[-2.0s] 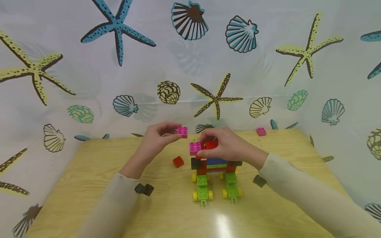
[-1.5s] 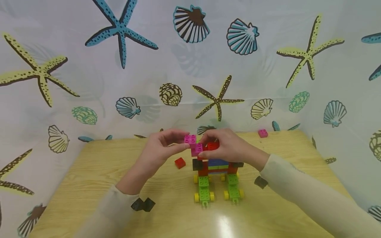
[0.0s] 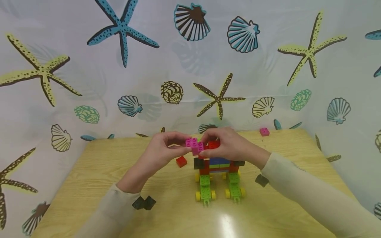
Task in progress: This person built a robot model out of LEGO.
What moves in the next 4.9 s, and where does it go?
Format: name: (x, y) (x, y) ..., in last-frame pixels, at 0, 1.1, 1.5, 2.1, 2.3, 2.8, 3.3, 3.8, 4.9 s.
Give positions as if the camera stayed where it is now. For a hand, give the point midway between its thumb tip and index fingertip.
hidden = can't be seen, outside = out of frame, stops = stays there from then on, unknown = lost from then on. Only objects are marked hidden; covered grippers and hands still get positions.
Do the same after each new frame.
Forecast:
multicolored LEGO robot model on wheels: (219, 168) (219, 168) (219, 168) (219, 168) (221, 166) (216, 167) (212, 167) (195, 165) (182, 166)
pink square LEGO brick: (192, 143) (191, 142) (192, 142) (190, 143) (190, 143) (188, 143) (185, 143) (166, 143) (149, 145)
left hand: (181, 142) (191, 142) (192, 143) (212, 135) (221, 137) (219, 144) (216, 146) (200, 144) (185, 146)
right hand: (191, 147) (203, 143) (209, 145) (221, 144) (224, 145) (222, 147) (222, 149) (235, 138) (248, 129)

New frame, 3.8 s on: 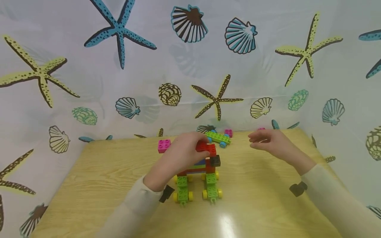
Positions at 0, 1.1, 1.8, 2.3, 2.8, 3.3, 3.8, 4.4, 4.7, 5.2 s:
multicolored LEGO robot model on wheels: (194, 167) (180, 168) stops
pink square LEGO brick: (164, 145) (147, 147) stops
pink square LEGO brick: (262, 130) (262, 132) (261, 135) (258, 134) (236, 129) (209, 139) (199, 144) (199, 146) stops
left hand: (198, 146) (183, 148) stops
right hand: (233, 140) (247, 130) (243, 132) (240, 132) (220, 129) (196, 138) (187, 143) (186, 145) (187, 145) (193, 137)

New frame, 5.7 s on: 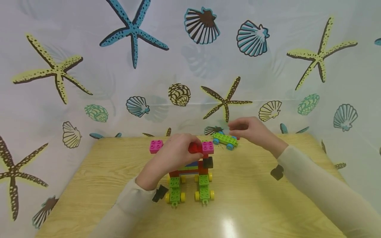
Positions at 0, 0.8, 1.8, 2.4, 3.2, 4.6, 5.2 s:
pink square LEGO brick: hidden (236, 134) (240, 138) (241, 137) (234, 134) (215, 142) (214, 142)
right hand: (214, 128) (225, 133) (224, 136) (225, 135) (218, 132) (200, 140) (201, 141)

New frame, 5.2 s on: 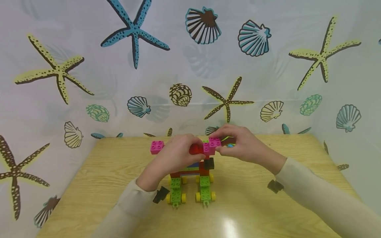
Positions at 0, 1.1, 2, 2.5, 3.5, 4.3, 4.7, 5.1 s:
multicolored LEGO robot model on wheels: (189, 169) (190, 170) (199, 168) (191, 168) (154, 164) (141, 160) (141, 159) (144, 160)
pink square LEGO brick: (157, 147) (155, 145) (168, 145) (161, 144) (120, 141) (106, 137) (106, 137) (110, 137)
pink square LEGO brick: (208, 149) (209, 149) (219, 147) (211, 148) (170, 144) (154, 140) (154, 141) (158, 141)
pink square LEGO brick: (215, 142) (216, 143) (226, 143) (218, 142) (176, 139) (159, 136) (159, 135) (163, 136)
left hand: (193, 150) (190, 142) (170, 146) (164, 147) (129, 143) (116, 138) (115, 139) (120, 139)
right hand: (201, 142) (197, 146) (206, 145) (208, 145) (192, 149) (179, 156) (179, 158) (183, 153)

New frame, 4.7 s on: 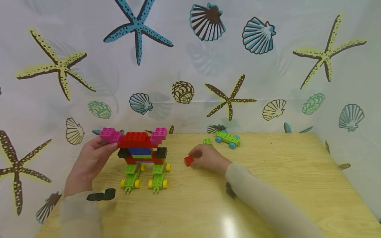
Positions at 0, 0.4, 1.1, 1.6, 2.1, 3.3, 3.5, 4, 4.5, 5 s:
multicolored LEGO robot model on wheels: (142, 157) (146, 157) (161, 159) (169, 159) stops
pink square LEGO brick: (108, 134) (112, 134) (129, 135) (137, 136) stops
pink square LEGO brick: (156, 138) (160, 139) (178, 140) (186, 140) (188, 141) (189, 143) (189, 143) (188, 143) (188, 143) (188, 140)
pink square LEGO brick: (161, 133) (165, 133) (183, 135) (191, 134) hidden hidden hidden hidden hidden (193, 134)
red square LEGO brick: (189, 161) (194, 156) (205, 121) (183, 121) (167, 128) (167, 134) stops
left hand: (117, 136) (122, 136) (138, 139) (144, 139) (148, 138) stops
right hand: (180, 155) (185, 151) (194, 122) (175, 121) (160, 128) (159, 134) (159, 135) (159, 136) (159, 136) (169, 120)

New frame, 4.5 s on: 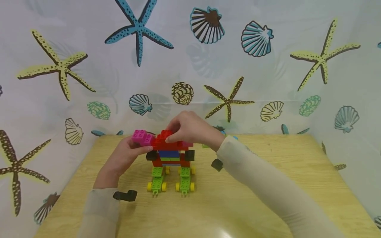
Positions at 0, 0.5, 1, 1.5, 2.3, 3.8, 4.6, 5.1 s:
multicolored LEGO robot model on wheels: (170, 160) (170, 160) (168, 159) (168, 159) (166, 159) (166, 159) (168, 159) (184, 159)
pink square LEGO brick: (139, 136) (138, 136) (136, 135) (136, 135) (134, 135) (134, 136) (136, 136) (154, 136)
pink square LEGO brick: (188, 144) (187, 141) (184, 140) (185, 140) (183, 140) (183, 140) (184, 140) (203, 140)
pink square LEGO brick: hidden (192, 135) (190, 134) (190, 134) (188, 134) (188, 134) (190, 134) (208, 134)
red square LEGO brick: (166, 135) (165, 135) (163, 134) (163, 134) (161, 134) (161, 134) (163, 134) (182, 135)
lime green square LEGO brick: (205, 146) (205, 146) (205, 146) (205, 146) (205, 142) (207, 146) (207, 132) (202, 117)
left hand: (148, 139) (147, 138) (144, 138) (144, 138) (143, 138) (143, 138) (148, 139) (163, 140)
right hand: (159, 137) (169, 121) (185, 120) (194, 128) (193, 138) (195, 143) (193, 130) (189, 118)

